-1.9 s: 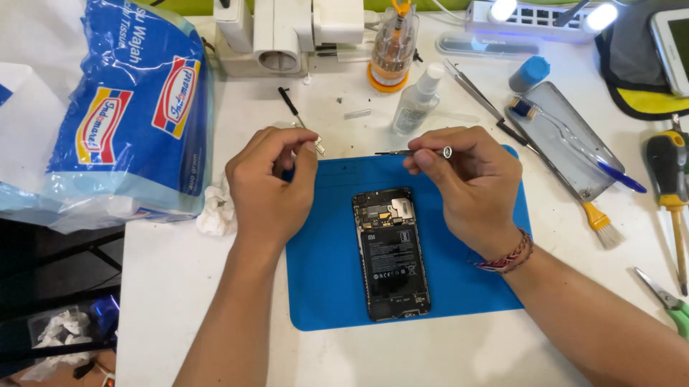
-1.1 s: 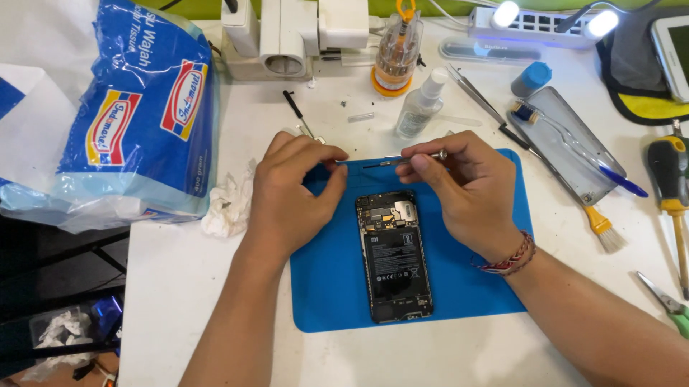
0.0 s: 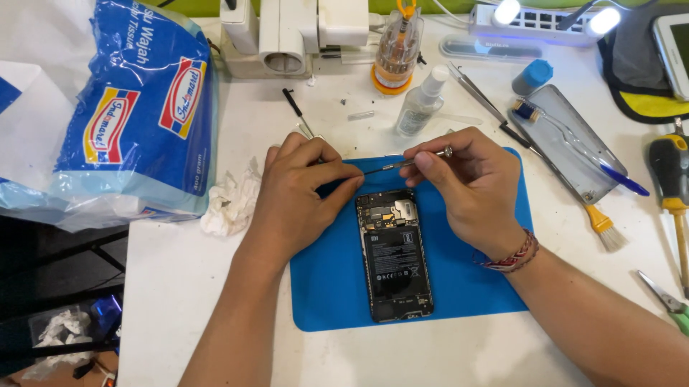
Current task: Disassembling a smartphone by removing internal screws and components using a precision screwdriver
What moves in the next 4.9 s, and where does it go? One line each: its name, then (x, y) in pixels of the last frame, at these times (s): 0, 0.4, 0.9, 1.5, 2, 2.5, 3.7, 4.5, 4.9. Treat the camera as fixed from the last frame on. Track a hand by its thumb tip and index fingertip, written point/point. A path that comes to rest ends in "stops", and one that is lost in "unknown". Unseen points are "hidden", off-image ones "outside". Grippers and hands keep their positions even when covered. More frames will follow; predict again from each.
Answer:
silver precision screwdriver: (407, 163) (406, 164) (409, 164) (468, 154) (461, 189) (453, 190) (443, 199) (425, 204) (426, 206)
left hand: (361, 176)/(362, 175) (361, 178)/(362, 175) (371, 192)/(363, 170) (380, 180)/(364, 179) (388, 199)/(371, 182) (401, 214)/(379, 187) stops
right hand: (418, 155)/(417, 154) (418, 155)/(416, 154) (420, 155)/(420, 155) (509, 118)/(489, 117) (488, 161)/(471, 159) (469, 167)/(456, 164) (457, 184)/(442, 180) (419, 212)/(432, 194) (424, 214)/(430, 203)

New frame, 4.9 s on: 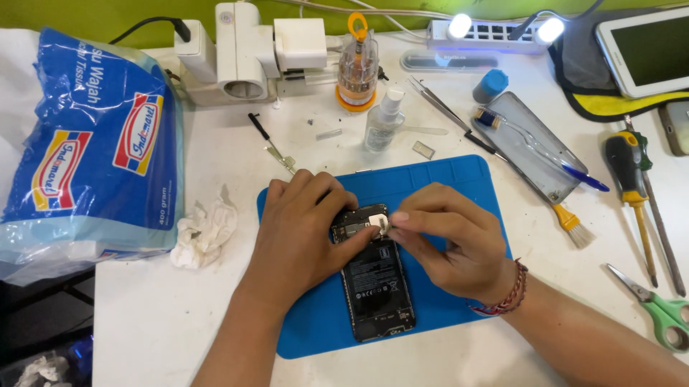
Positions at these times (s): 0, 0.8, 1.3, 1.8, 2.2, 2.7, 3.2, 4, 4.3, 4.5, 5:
silver precision screwdriver: (394, 224) (391, 229) (389, 224) (394, 228) (391, 222) (394, 227) (393, 230) (423, 199) (431, 189) stops
left hand: (372, 227)/(352, 209) (372, 227)/(352, 211) (373, 228)/(353, 208) (370, 227)/(352, 209) (373, 227)/(353, 210) (373, 228)/(353, 210) (366, 211)/(355, 215) (387, 255)/(353, 211) (389, 259)/(351, 210) (378, 264)/(350, 213) (372, 252)/(359, 212)
right hand: (394, 230)/(397, 221) (387, 233)/(396, 226) (395, 228)/(390, 217) (385, 236)/(400, 227) (395, 227)/(391, 213) (388, 234)/(400, 225) (389, 235)/(396, 228) (429, 178)/(437, 160) (443, 158)/(442, 138) (443, 157)/(443, 140) (439, 159)/(437, 142)

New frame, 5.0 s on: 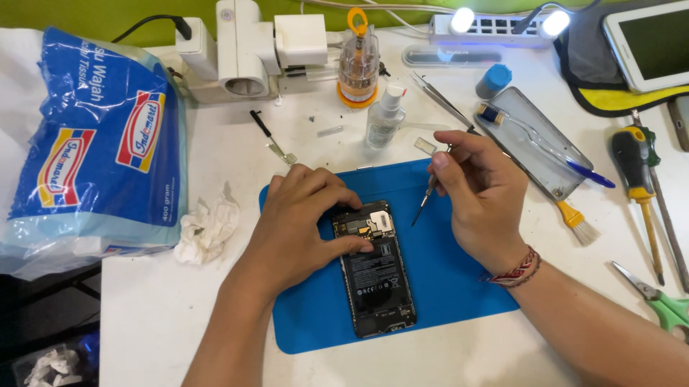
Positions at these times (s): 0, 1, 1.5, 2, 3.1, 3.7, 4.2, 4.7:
silver precision screwdriver: (432, 187) hidden hidden (387, 190) (352, 196) (372, 187) (377, 182) (388, 175)
left hand: (372, 249)/(359, 209) (317, 175)/(322, 181) (317, 174)/(322, 182) (237, 154)/(245, 157) (264, 153)/(270, 160) (330, 187)/(329, 179) (322, 186)/(324, 182) (338, 190)/(339, 171)
right hand: (439, 155)/(438, 138) (397, 197)/(389, 188) (416, 186)/(395, 171) (404, 200)/(421, 192) (380, 214)/(392, 212) (396, 195)/(415, 189) (404, 189)/(421, 183) (422, 170)/(431, 164)

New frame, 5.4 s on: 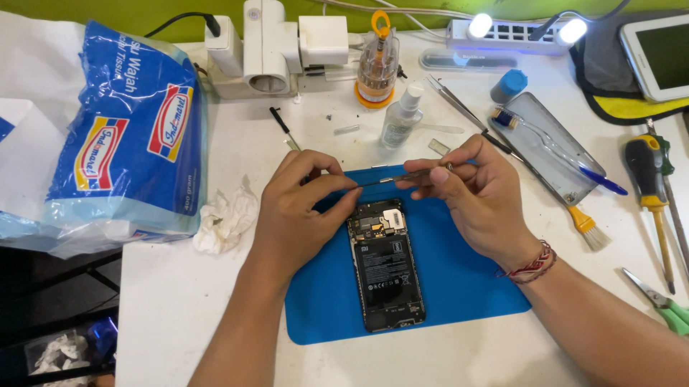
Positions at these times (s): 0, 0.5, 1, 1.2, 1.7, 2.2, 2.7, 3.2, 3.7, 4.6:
silver precision screwdriver: (403, 177) (401, 180) (398, 182) (397, 183) (396, 185) (403, 182) (437, 193) (381, 179) (371, 194) (362, 196)
left hand: (358, 183)/(356, 185) (358, 185)/(353, 188) (356, 186)/(350, 189) (353, 187)/(349, 189) (355, 189)/(351, 187) (317, 177)/(332, 173) (333, 170)/(328, 175) (330, 168)/(325, 177) (335, 168)/(327, 175) (338, 168)/(331, 176)
right hand: (438, 175)/(446, 168) (432, 176)/(446, 171) (429, 177)/(442, 173) (426, 181)/(440, 176) (425, 183)/(438, 176) (435, 173)/(447, 171) (480, 184)/(494, 172) (405, 154)/(411, 142) (384, 176)/(389, 165) (368, 179)/(372, 170)

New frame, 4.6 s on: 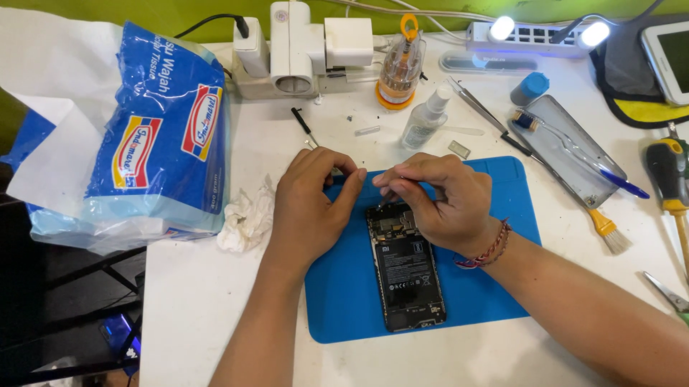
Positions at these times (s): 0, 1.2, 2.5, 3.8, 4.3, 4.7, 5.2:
silver precision screwdriver: (389, 197) (392, 195) (402, 184) (380, 204) (379, 207) (385, 204) (395, 192)
left hand: (362, 168)/(355, 176) (362, 199)/(366, 186) (380, 206)/(381, 202) (348, 192)/(366, 185) (350, 192)/(365, 188) (356, 207)/(373, 195) (379, 215)/(374, 206)
right hand: (395, 180)/(399, 170) (399, 185)/(407, 174) (433, 164)/(442, 155) (384, 201)/(389, 197) (381, 206)/(382, 202) (391, 204)/(390, 200) (416, 183)/(423, 174)

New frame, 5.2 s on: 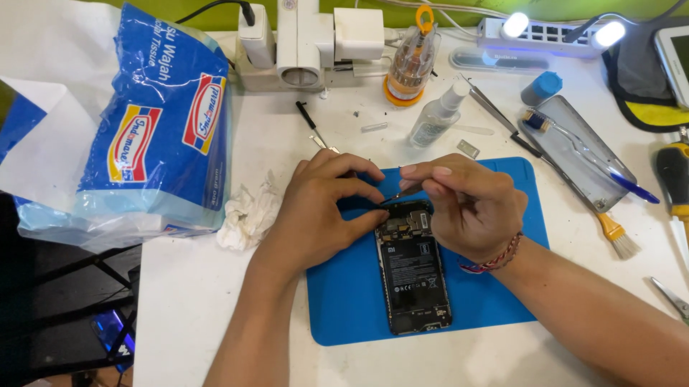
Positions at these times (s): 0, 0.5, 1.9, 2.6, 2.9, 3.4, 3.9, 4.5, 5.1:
silver precision screwdriver: (407, 191) (407, 191) (408, 190) (393, 205) stops
left hand: (387, 214)/(382, 205) (384, 208)/(385, 204) (388, 216)/(387, 202) (361, 190)/(376, 182) (361, 189)/(378, 183) (362, 191)/(377, 185) (360, 190)/(377, 185) (357, 187)/(377, 185) (355, 185)/(375, 184)
right hand: (429, 182)/(437, 173) (432, 182)/(440, 174) (434, 182)/(442, 173) (398, 197)/(403, 193) (398, 198)/(404, 194) (393, 201)/(395, 197) (382, 201)/(386, 192) (374, 204)/(375, 188) (378, 207)/(381, 195)

